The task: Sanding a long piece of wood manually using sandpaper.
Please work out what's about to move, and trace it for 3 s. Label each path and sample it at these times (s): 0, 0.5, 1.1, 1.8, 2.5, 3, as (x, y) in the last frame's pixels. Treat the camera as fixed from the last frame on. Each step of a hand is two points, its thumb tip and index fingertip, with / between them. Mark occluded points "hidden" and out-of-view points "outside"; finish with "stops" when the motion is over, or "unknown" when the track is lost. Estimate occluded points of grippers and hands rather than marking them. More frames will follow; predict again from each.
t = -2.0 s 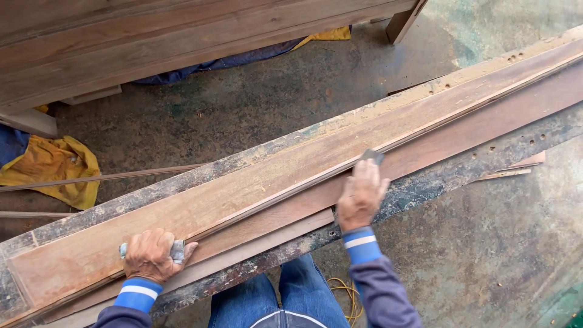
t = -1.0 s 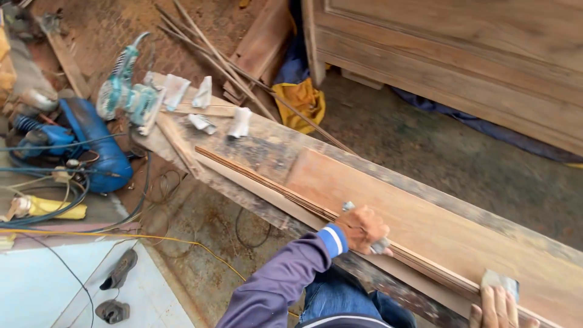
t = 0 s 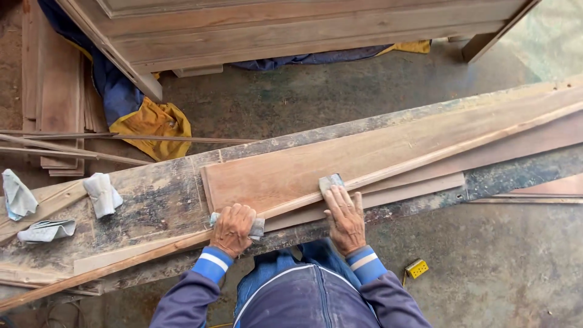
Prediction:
long thin wooden molding strip: (305, 200) (313, 194) (325, 203) stops
folded gray sandpaper piece: (331, 184) (361, 174) (367, 180) (318, 199) (420, 184) (436, 189)
left hand: (247, 229)/(251, 216) (236, 230)/(246, 211) (239, 231)/(251, 210) (258, 224)/(269, 206) stops
right hand: (326, 210)/(328, 190) (357, 197)/(360, 178) (357, 201)/(364, 185) (311, 220)/(321, 201) (395, 197)/(402, 188) (403, 198)/(418, 188)

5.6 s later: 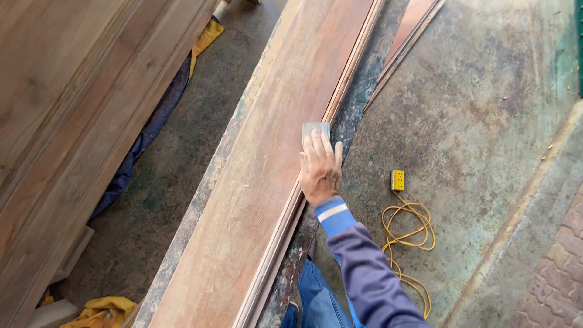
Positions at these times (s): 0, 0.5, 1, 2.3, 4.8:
long thin wooden molding strip: hidden hidden (256, 293) outside (269, 292)
folded gray sandpaper piece: (316, 132) (321, 150) (299, 199) (262, 262) (253, 285)
right hand: (303, 155)/(307, 136) (305, 173)/(310, 154) (288, 224)/(291, 203) (263, 296)/(258, 276) (263, 313)/(257, 294)

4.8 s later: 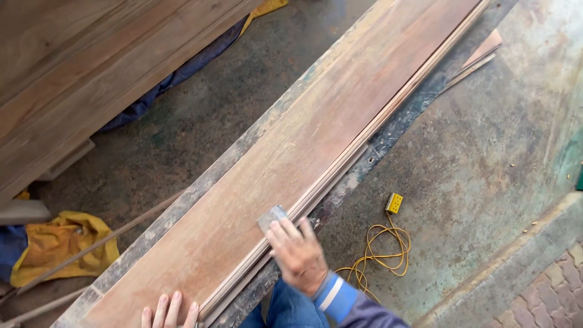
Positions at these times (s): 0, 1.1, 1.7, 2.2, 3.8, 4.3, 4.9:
long thin wooden molding strip: (264, 244) (245, 263) (235, 270) (251, 250) hidden hidden (254, 256)
folded gray sandpaper piece: (273, 220) (289, 202) (228, 262) (293, 206) (258, 239) (336, 170) (361, 150)
left hand: (199, 318)/(193, 303) (195, 326)/(195, 311) outside/(187, 311) (192, 320)/(186, 313) unknown
right hand: (275, 246)/(274, 228) (280, 223)/(276, 210) (231, 290)/(227, 271) (284, 232)/(281, 223) (265, 265)/(259, 255) (320, 192)/(321, 179) (341, 166)/(351, 150)

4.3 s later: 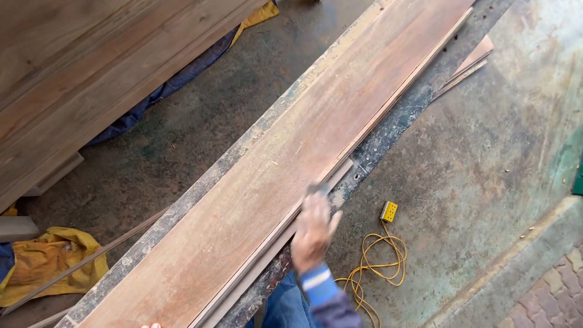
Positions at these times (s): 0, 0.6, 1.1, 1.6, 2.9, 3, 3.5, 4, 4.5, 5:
long thin wooden molding strip: hidden (239, 276) (228, 285) (222, 295) (237, 274) (235, 278) (240, 270) (239, 277) (234, 276) (234, 278)
folded gray sandpaper piece: (318, 190) (343, 169) (286, 225) (239, 277) (303, 210) (259, 264) (267, 262) (300, 229) (350, 173) (348, 178)
right hand: (302, 213)/(303, 199) (323, 186)/(333, 169) (265, 244)/(277, 224) (221, 306)/(229, 283) (282, 231)/(294, 211) (241, 293)/(249, 271) (253, 288)/(260, 266) (282, 255)/(290, 232) (327, 190)/(334, 174) (328, 191)/(334, 176)

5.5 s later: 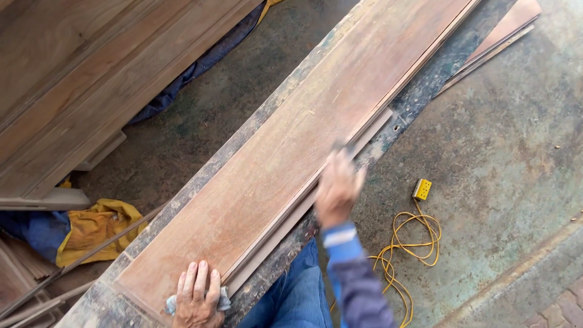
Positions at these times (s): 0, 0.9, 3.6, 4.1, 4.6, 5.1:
long thin wooden molding strip: (273, 223) (270, 232) hidden (291, 218) stops
folded gray sandpaper piece: (343, 149) (249, 258) (363, 135) (323, 150) (312, 153) (346, 123)
crumpled pale blue sanding cloth: (199, 302) (201, 298) hidden (217, 296) stops
right hand: (328, 168)/(336, 148) (248, 275)/(247, 256) (352, 155)/(352, 146) (318, 180)/(316, 184) (309, 189)/(299, 176) (334, 156)/(329, 144)

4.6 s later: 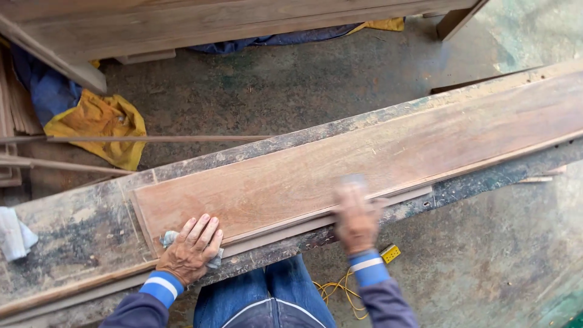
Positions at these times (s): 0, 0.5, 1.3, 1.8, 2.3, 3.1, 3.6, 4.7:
long thin wooden molding strip: (292, 221) (294, 222) hidden hidden (280, 225) (303, 228) (302, 232) (282, 229)
folded gray sandpaper piece: (351, 185) (395, 180) (371, 218) (389, 218) (326, 239) (402, 222) (393, 233) (389, 226)
crumpled pale blue sanding cloth: (192, 249) (192, 249) hidden hidden (210, 264) (201, 263) (201, 264) (189, 262)
right hand: (327, 211)/(327, 196) (366, 199)/(369, 186) (352, 231)/(368, 218) (373, 223)/(390, 213) (307, 247)/(328, 236) (367, 224)/(386, 217) (355, 236)/(371, 230) (358, 232)/(372, 221)

